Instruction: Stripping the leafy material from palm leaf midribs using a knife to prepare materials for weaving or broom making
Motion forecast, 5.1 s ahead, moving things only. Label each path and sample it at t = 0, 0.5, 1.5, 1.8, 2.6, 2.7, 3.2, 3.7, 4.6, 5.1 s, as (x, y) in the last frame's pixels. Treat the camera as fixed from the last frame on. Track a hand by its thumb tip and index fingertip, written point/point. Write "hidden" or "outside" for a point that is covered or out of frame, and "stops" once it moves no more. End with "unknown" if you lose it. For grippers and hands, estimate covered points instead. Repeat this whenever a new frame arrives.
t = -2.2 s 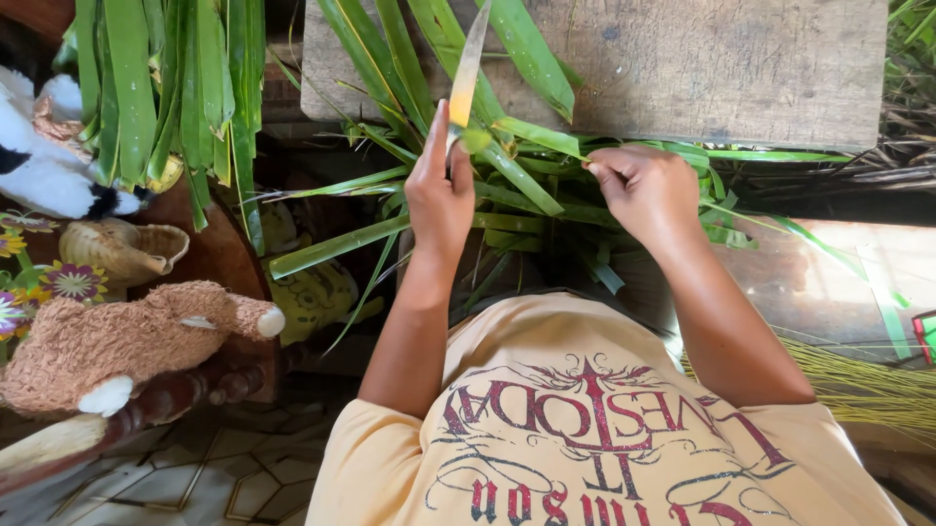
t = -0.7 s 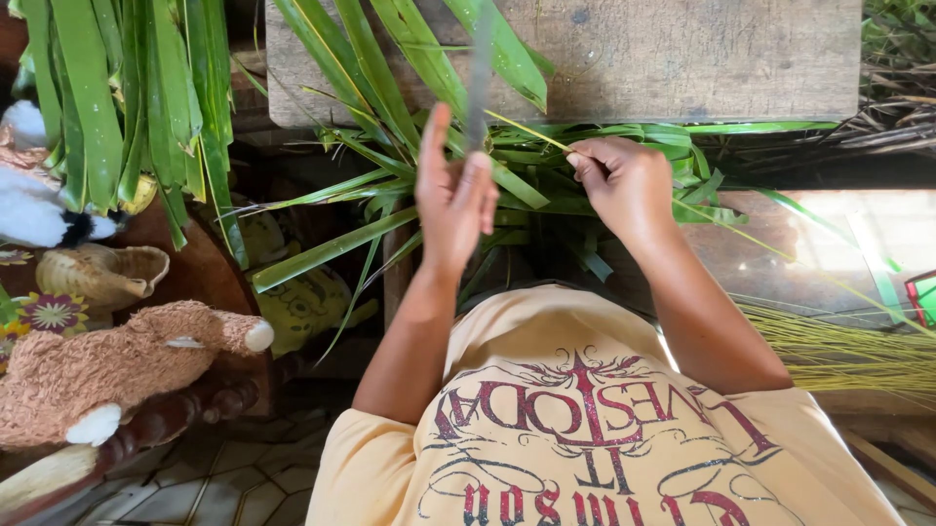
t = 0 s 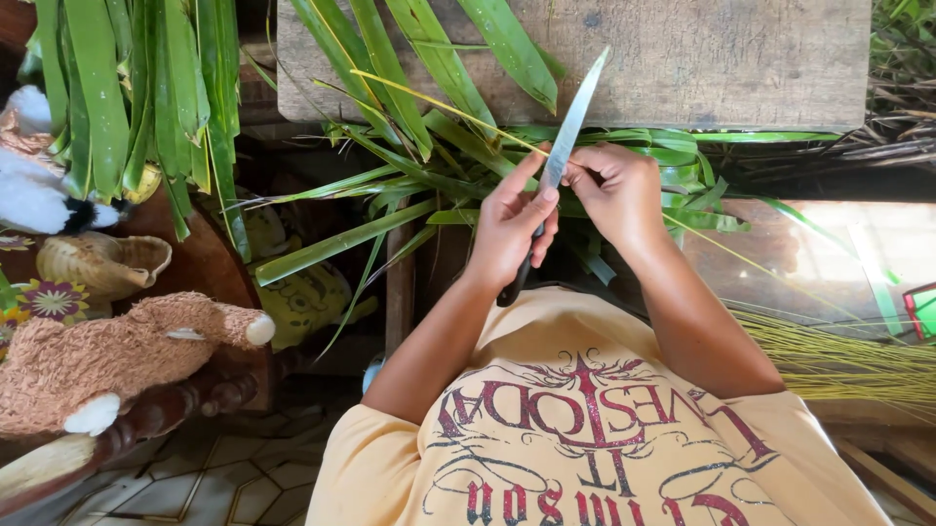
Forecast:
kitchen knife with black handle: (556, 164) (481, 130) (521, 145) (481, 127) (455, 121) (426, 121) (416, 129) (555, 158) (563, 166) (515, 137)
thin yellow palm midrib: (585, 171) (580, 183) (577, 180) (577, 183) (582, 175) (581, 176) (605, 173) (580, 164) (572, 168) (571, 178)
left hand: (554, 193)/(543, 148) (484, 157)/(480, 136) (517, 177)/(509, 135) (478, 156)/(464, 120) (460, 149)/(454, 123) (440, 148)/(431, 126) (431, 152)/(423, 138) (554, 191)/(542, 147) (559, 193)/(553, 144) (518, 165)/(510, 129)
right hand: (559, 164)/(559, 167) (570, 177)/(562, 179) (573, 174)/(565, 179) (577, 182)/(569, 183) (581, 176)/(577, 175) (585, 177)/(578, 177) (612, 174)/(604, 173) (588, 168)/(579, 165) (589, 174)/(577, 173) (582, 185)/(573, 183)

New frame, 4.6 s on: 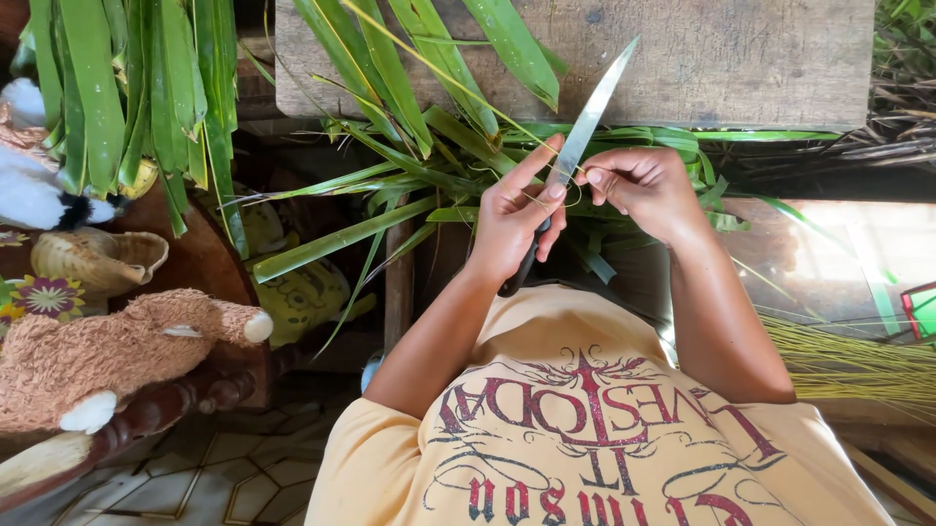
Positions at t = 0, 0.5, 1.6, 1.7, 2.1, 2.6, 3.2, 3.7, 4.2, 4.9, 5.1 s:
kitchen knife with black handle: (565, 164) (517, 134) (492, 128) (473, 129) (573, 170) (426, 120) (578, 157) (612, 168) (593, 162) (495, 119) (525, 127)
thin yellow palm midrib: (573, 165) (573, 176) (583, 174) (585, 173) (562, 165) (601, 172) (598, 160) (592, 147) (572, 143) (542, 133) (541, 132)
left hand: (560, 190)/(555, 141) (519, 163)/(512, 125) (498, 157)/(490, 125) (487, 159)/(472, 122) (568, 202)/(561, 150) (438, 142)/(417, 105) (572, 186)/(576, 130) (607, 193)/(603, 141) (594, 186)/(585, 145) (502, 139)/(492, 109) (533, 156)/(522, 124)
right hand: (590, 171)/(579, 170) (584, 183)/(574, 181) (596, 178)/(588, 182) (600, 177)/(589, 182) (585, 176)/(577, 188) (619, 176)/(608, 173) (612, 164)/(602, 161) (618, 164)/(611, 163) (618, 165)/(608, 160) (628, 170)/(622, 162) (603, 174)/(599, 158)

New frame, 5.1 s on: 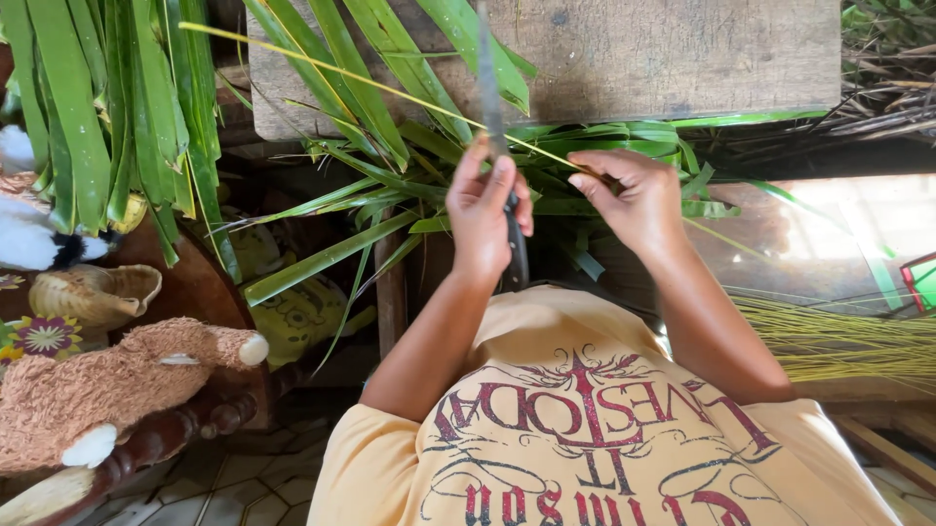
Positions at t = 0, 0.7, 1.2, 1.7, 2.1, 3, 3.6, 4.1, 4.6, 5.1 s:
kitchen knife with black handle: (496, 134) (529, 151) (596, 129) (660, 206) (732, 259) (733, 293) (615, 193) (476, 161) (476, 152) (526, 142)
thin yellow palm midrib: (512, 139) (558, 163) (748, 214) (816, 272) (830, 294) (843, 306) hidden hidden hidden hidden
green palm leaflet: (471, 38) (471, 38) (471, 38) (471, 38) (471, 38) (471, 38) (471, 38) (471, 38) outside (455, 35)
left hand: (505, 162)/(493, 132) (534, 176)/(522, 147) (602, 165)/(604, 135) (645, 229)/(647, 206) (720, 282)/(717, 266) (736, 316)/(722, 301) (620, 225)/(620, 185) (497, 180)/(474, 140) (485, 167)/(483, 150) (525, 157)/(513, 114)
right hand: (576, 175)/(571, 160) (572, 174)/(564, 162) (680, 196)/(674, 196) (748, 251)/(751, 253) (734, 281)/(731, 279) (757, 303)/(758, 316) (696, 171)/(700, 144) (483, 78)/(489, 46) (530, 71)/(528, 49) (544, 135)/(538, 147)

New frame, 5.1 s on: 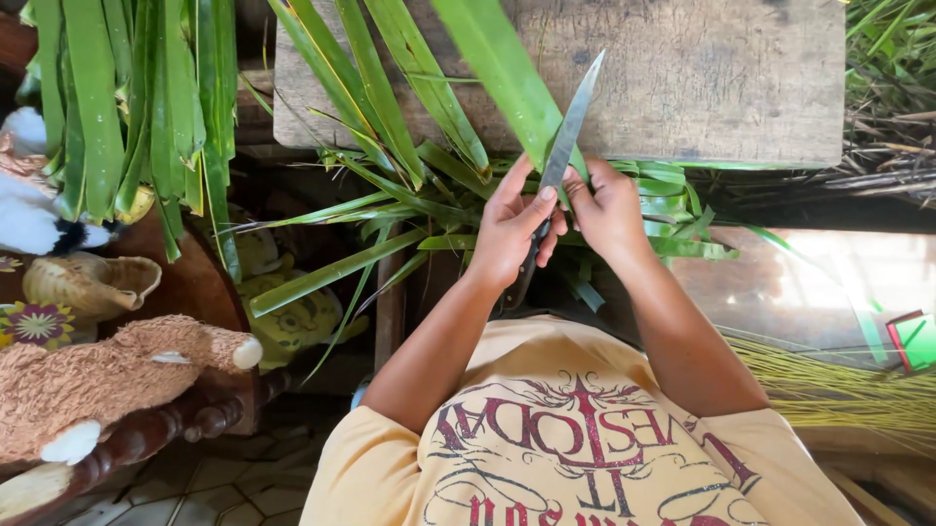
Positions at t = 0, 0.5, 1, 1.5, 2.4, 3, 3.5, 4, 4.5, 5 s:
kitchen knife with black handle: (553, 175) (539, 180) (463, 145) (494, 174) (496, 171) (466, 157) (496, 159) (492, 164) (440, 155) (468, 164)
green palm leaflet: (505, 73) (488, 86) (423, 103) (432, 105) (415, 121) (386, 142) (406, 133) (415, 146) (433, 154) (462, 164)
left hand: (551, 191)/(542, 147) (522, 207)/(526, 169) (461, 175)/(450, 146) (497, 196)/(487, 164) (502, 195)/(493, 175) (475, 183)/(463, 169) (500, 185)/(488, 171) (496, 189)/(484, 179) (448, 177)/(437, 173) (472, 186)/(462, 180)
right hand: (569, 170)/(561, 180) (558, 181)/(551, 207) (537, 217)/(533, 239) (531, 193)/(517, 181) (511, 184)/(502, 182) (575, 186)/(565, 185) (543, 181)/(549, 184) (548, 180)/(542, 185) (572, 195)/(574, 206) (532, 185)/(534, 189)

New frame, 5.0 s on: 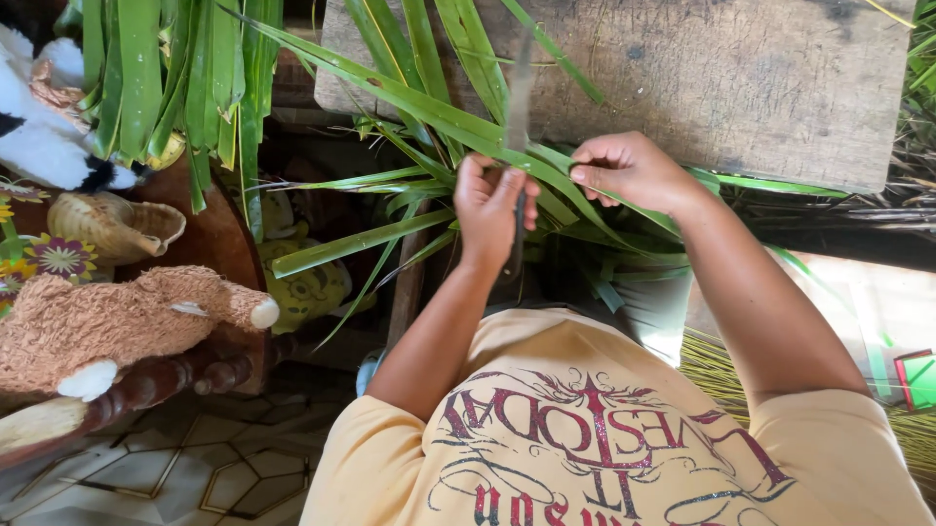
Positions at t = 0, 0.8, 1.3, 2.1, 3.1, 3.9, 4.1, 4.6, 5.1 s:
kitchen knife with black handle: (515, 146) (471, 131) (522, 150) (515, 157) (527, 162) (580, 173) (567, 164) (531, 144) (447, 120)
green palm leaflet: (505, 146) (529, 157) (558, 164) (579, 188) (641, 210) (664, 213) (655, 210) (653, 207) (666, 207)
left hand: (516, 169)/(506, 162) (473, 155)/(465, 147) (519, 175)/(507, 137) (514, 186)/(502, 149) (528, 185)/(510, 145) (574, 194)/(567, 152) (564, 184)/(555, 152) (533, 171)/(519, 140) (459, 141)/(426, 105)
right hand: (574, 175)/(575, 179) (558, 177)/(557, 182) (532, 152)/(529, 155) (516, 159)/(531, 158) (537, 154)/(528, 111) (582, 172)/(578, 180) (571, 168)/(577, 183) (564, 168)/(547, 139) (579, 165)/(556, 127)

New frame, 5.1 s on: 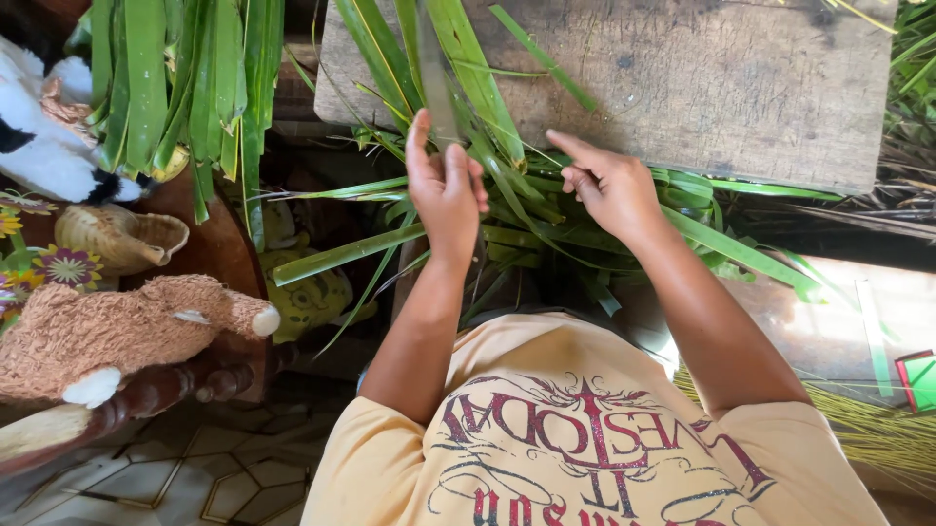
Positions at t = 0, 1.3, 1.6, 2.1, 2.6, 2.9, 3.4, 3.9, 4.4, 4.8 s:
kitchen knife with black handle: (443, 129) (588, 184) (573, 172) (532, 153) (515, 139) (481, 131) (448, 127) (454, 120) (530, 151) (583, 195)
green palm leaflet: (658, 210) (611, 169) (617, 178) (619, 215) (576, 218) (630, 215) (659, 215) (583, 214) (574, 173) (583, 155)
left hand: (455, 148)/(423, 115) (583, 203)/(576, 156) (570, 190)/(563, 157) (534, 176)/(521, 145) (518, 164)/(503, 134) (487, 152)/(469, 127) (457, 149)/(427, 118) (462, 143)/(445, 112) (532, 172)/(524, 136) (580, 204)/(578, 162)
right hand: (572, 170)/(550, 134) (594, 169)/(591, 171) (575, 171)/(592, 188) (561, 187)/(547, 146) (539, 186)/(525, 161) (566, 192)/(539, 160) (592, 179)/(552, 149) (590, 206)/(589, 204) (585, 201)/(587, 206) (587, 176)/(596, 178)

